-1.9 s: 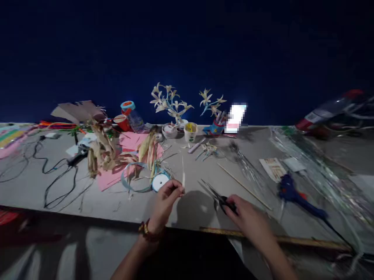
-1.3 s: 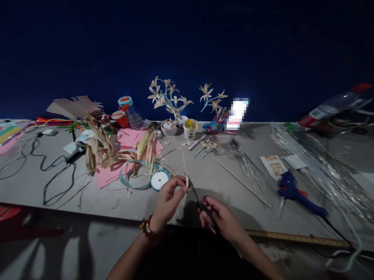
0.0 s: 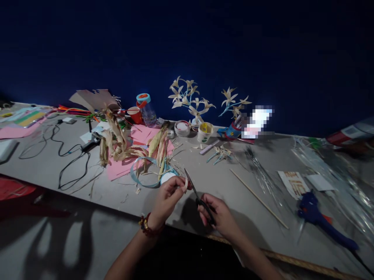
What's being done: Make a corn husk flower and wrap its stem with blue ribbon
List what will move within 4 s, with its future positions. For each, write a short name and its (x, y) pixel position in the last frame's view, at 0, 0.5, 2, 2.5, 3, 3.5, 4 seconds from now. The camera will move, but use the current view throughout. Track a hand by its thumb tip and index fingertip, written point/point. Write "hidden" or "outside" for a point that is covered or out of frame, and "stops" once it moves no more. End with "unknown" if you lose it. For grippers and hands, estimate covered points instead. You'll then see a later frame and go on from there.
black-handled scissors: (199, 200) (218, 183) (216, 211) (215, 212) (222, 212) (218, 217) (218, 218)
small pale corn husk strip: (186, 184) (203, 206) (203, 189) (202, 189) (205, 192) stops
left hand: (186, 187)/(184, 191) (201, 206)/(199, 210) (207, 193)/(204, 196) (206, 192)/(203, 196) (208, 196)/(208, 201) (208, 200)/(204, 205) (208, 200)/(203, 206)
right hand: (196, 204)/(205, 211) (204, 202)/(211, 194) (212, 229)/(218, 226) (211, 229)/(221, 228) (218, 226)/(223, 223) (216, 236)/(225, 230) (214, 237)/(227, 232)

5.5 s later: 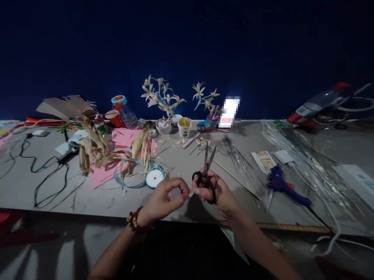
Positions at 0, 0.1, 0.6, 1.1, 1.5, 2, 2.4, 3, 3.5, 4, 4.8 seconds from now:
black-handled scissors: (206, 172) (207, 172) (212, 173) (200, 179) (203, 198) (203, 199) (203, 199) (201, 203) (199, 202) (199, 201) (199, 196)
small pale corn husk strip: (191, 194) (191, 192) (191, 185) (185, 185) (187, 189) (187, 190) (186, 190) (181, 179) (181, 181) (180, 181) (177, 179)
left hand: (188, 193)/(187, 198) (187, 189)/(186, 193) (189, 184)/(187, 187) (184, 184)/(185, 189) (187, 188)/(184, 195) (189, 190)/(182, 197) (187, 189)/(183, 196) (180, 177)/(178, 182) (182, 180)/(180, 185) (181, 180)/(180, 184) (177, 177)/(178, 183)
right hand: (192, 191)/(196, 180) (193, 191)/(198, 181) (192, 186)/(200, 179) (189, 196)/(198, 187) (200, 214)/(213, 202) (202, 216)/(215, 204) (200, 217)/(215, 203) (199, 221)/(203, 211) (195, 218)/(204, 211) (195, 216)/(205, 211) (193, 205)/(205, 204)

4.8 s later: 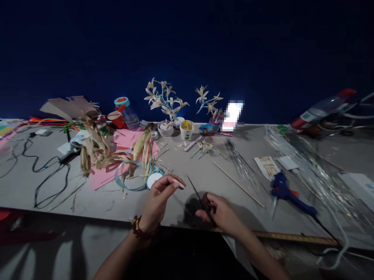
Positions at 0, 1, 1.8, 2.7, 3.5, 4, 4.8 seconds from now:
black-handled scissors: (201, 201) (194, 200) (193, 199) (201, 197) (204, 203) stops
small pale corn husk strip: (179, 184) (180, 179) (181, 180) (184, 184) (197, 191) (198, 191) (207, 193)
left hand: (179, 182)/(180, 188) (178, 181)/(179, 183) (178, 181)/(179, 181) (184, 183)/(182, 186) (195, 192)/(199, 193) (194, 190)/(197, 194) (185, 185)/(190, 188)
right hand: (195, 211)/(207, 210) (194, 211)/(196, 208) (188, 210)/(194, 208) (203, 200)/(204, 196) (203, 192)/(200, 193) (202, 192)/(201, 196) (211, 191)/(210, 196)

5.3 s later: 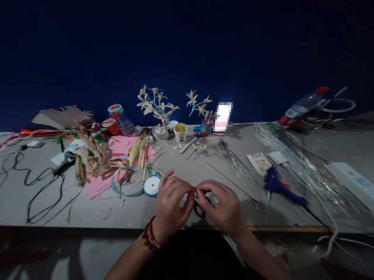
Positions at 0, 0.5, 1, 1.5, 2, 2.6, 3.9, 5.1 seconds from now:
small pale corn husk strip: (195, 189) (194, 188) (192, 190) (201, 183) (202, 184) (199, 190) (192, 190) (192, 203)
left hand: (190, 190)/(196, 193) (187, 191)/(190, 194) (186, 192)/(189, 195) (176, 185)/(179, 190) (178, 185)/(181, 189) (191, 191)/(195, 191) (188, 190)/(191, 195) (192, 200)/(189, 203)
right hand: (200, 190)/(196, 192) (203, 191)/(199, 190) (199, 190)/(197, 192) (207, 185)/(206, 191) (208, 186)/(207, 191) (205, 188)/(203, 194) (198, 190)/(196, 193) (193, 203)/(197, 206)

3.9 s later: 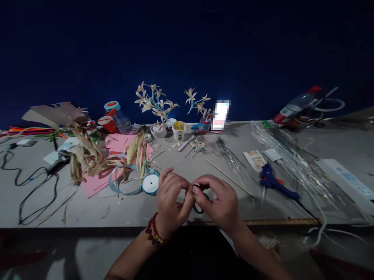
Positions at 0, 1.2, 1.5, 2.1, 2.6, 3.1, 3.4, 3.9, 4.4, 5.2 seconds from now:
small pale corn husk strip: (193, 187) (192, 199) (192, 203) (193, 203) (193, 208) (193, 205) (191, 203) (197, 221) (209, 239) (207, 225)
left hand: (189, 187)/(191, 191) (193, 196)/(189, 199) (186, 197)/(185, 202) (185, 196)/(187, 197) (191, 205)/(187, 206) (188, 204)/(185, 207) (186, 202)/(183, 205) (193, 218)/(190, 223) (206, 240)/(201, 239) (205, 223)/(198, 225)
right hand: (198, 187)/(196, 189) (194, 199)/(197, 202) (196, 204)/(199, 205) (196, 205)/(199, 205) (194, 205)/(197, 207) (197, 204)/(198, 207) (195, 204)/(196, 205) (200, 218)/(205, 220) (211, 237)/(212, 236) (210, 225)/(212, 227)

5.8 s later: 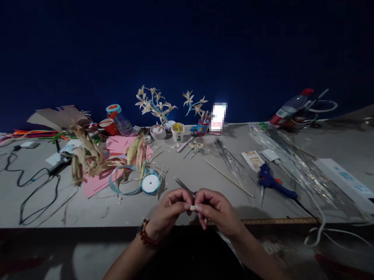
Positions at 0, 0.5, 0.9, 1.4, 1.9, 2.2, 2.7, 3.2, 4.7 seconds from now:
small pale corn husk strip: (193, 208) (193, 195) (192, 190) (192, 188) (193, 189) (192, 186) (193, 163) (180, 141) hidden
left hand: (194, 205)/(190, 207) (186, 200)/(196, 195) (186, 194)/(192, 194) (184, 189)/(187, 187) (187, 190)/(190, 196) (186, 189)/(188, 195) (172, 192)/(175, 197) (174, 207)/(177, 209) (138, 163)/(136, 166)
right hand: (193, 206)/(198, 210) (194, 192)/(198, 201) (195, 194)/(194, 193) (200, 187)/(200, 191) (198, 188)/(197, 191) (199, 187)/(197, 186) (196, 165)/(194, 167) (179, 143)/(181, 139) (192, 199)/(187, 196)

